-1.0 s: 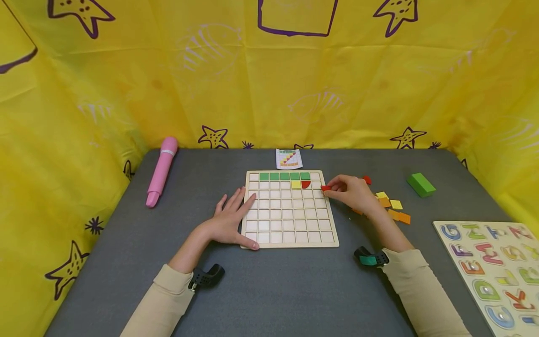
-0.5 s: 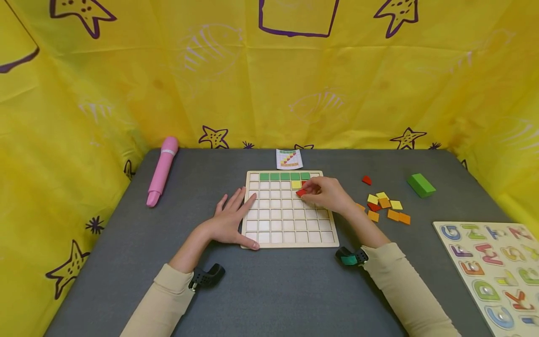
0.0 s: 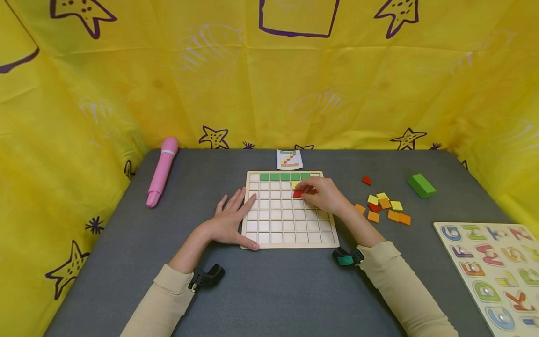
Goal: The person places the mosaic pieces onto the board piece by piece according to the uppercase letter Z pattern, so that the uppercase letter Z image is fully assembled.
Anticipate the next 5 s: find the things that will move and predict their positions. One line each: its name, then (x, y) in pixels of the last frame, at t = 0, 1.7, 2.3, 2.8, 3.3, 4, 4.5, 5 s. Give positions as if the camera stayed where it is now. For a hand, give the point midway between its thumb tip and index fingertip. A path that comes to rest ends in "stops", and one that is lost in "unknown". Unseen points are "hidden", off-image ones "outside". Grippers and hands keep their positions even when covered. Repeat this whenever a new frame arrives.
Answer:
yellow square mosaic piece: (373, 199) hidden hidden (376, 200) (353, 192) (331, 189) (300, 192) (287, 193)
right hand: (297, 193) (358, 194) (364, 196) (375, 200) (353, 194) (330, 190) (300, 194) (287, 197)

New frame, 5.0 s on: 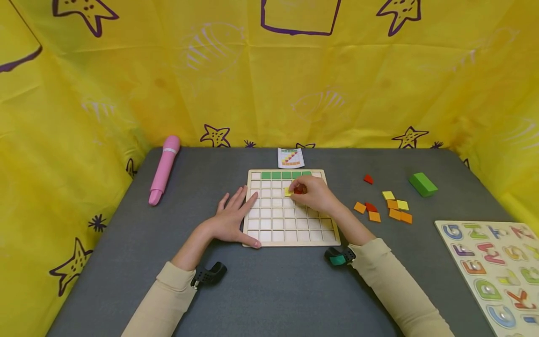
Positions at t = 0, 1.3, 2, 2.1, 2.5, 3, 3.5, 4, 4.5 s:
red quarter-circle mosaic piece: (371, 207) hidden (363, 199) (362, 197) (357, 196) (342, 191) (305, 196) (289, 201) (287, 202)
right hand: (288, 195) (339, 192) (360, 198) (360, 196) (356, 197) (341, 195) (303, 199) (287, 203) (287, 201)

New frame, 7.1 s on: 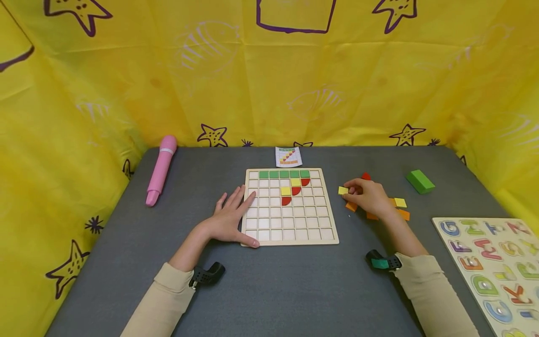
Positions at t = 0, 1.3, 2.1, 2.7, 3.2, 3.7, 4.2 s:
yellow square mosaic piece: (344, 190) (276, 200) stops
red quarter-circle mosaic piece: (366, 176) (366, 176) (366, 176) (356, 181) (348, 185) (334, 185) (301, 196)
right hand: (343, 193) (274, 203) (301, 194) (362, 181) (350, 186) (333, 189) (299, 201)

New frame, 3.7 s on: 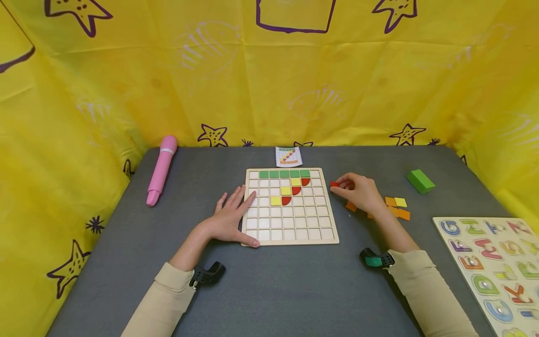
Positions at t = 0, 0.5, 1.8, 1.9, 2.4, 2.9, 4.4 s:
red quarter-circle mosaic piece: (334, 184) (301, 196) (274, 211) stops
yellow square mosaic piece: (401, 201) (401, 201) (401, 201) (401, 201) (401, 201) (401, 201) (358, 195)
orange square mosaic piece: (391, 201) (391, 201) (391, 201) (391, 201) (391, 201) (391, 201) (348, 191)
right hand: (333, 189) (299, 201) (272, 214) (272, 213) (286, 206) (334, 193) (358, 194)

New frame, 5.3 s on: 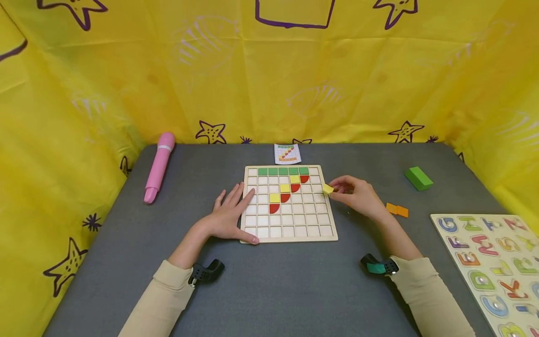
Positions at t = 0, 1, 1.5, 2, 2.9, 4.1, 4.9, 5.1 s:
yellow square mosaic piece: (328, 189) (265, 208) stops
orange square mosaic piece: hidden (343, 188) (343, 188) (343, 188) (343, 187) (268, 217) (263, 220) (263, 220)
right hand: (328, 191) (266, 213) (265, 214) (284, 200) (343, 188) (267, 222) stops

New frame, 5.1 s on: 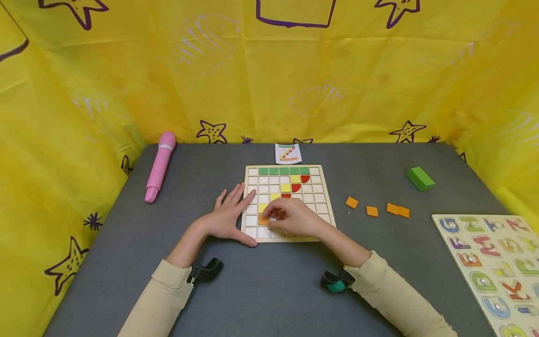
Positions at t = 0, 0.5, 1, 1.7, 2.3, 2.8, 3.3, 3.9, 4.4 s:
orange square mosaic piece: (352, 202) (352, 202) (352, 202) (348, 200) (304, 210) (278, 219) stops
right hand: (263, 223) (289, 213) (337, 203) (345, 202) (301, 213) (275, 222) (274, 221) (297, 212) (347, 210)

